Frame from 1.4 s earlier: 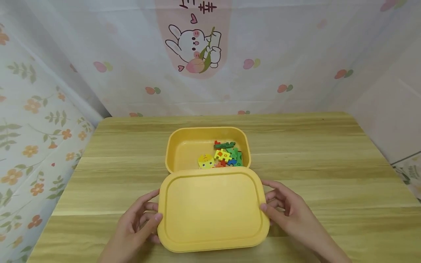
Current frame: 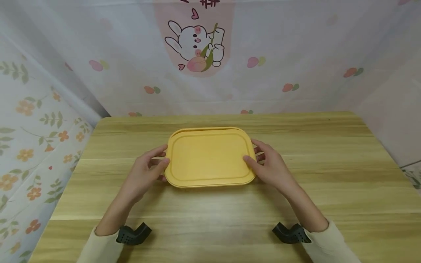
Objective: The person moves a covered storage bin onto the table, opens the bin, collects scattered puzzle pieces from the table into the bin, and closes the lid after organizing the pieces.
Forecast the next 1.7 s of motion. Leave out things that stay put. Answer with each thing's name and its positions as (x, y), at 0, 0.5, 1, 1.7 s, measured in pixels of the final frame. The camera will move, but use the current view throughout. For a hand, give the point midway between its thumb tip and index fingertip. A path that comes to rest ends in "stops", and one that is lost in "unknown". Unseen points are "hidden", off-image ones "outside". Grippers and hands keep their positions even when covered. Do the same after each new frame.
left hand: (170, 153) (170, 151) (191, 142) (198, 139)
right hand: (249, 148) (250, 147) (232, 134) (226, 133)

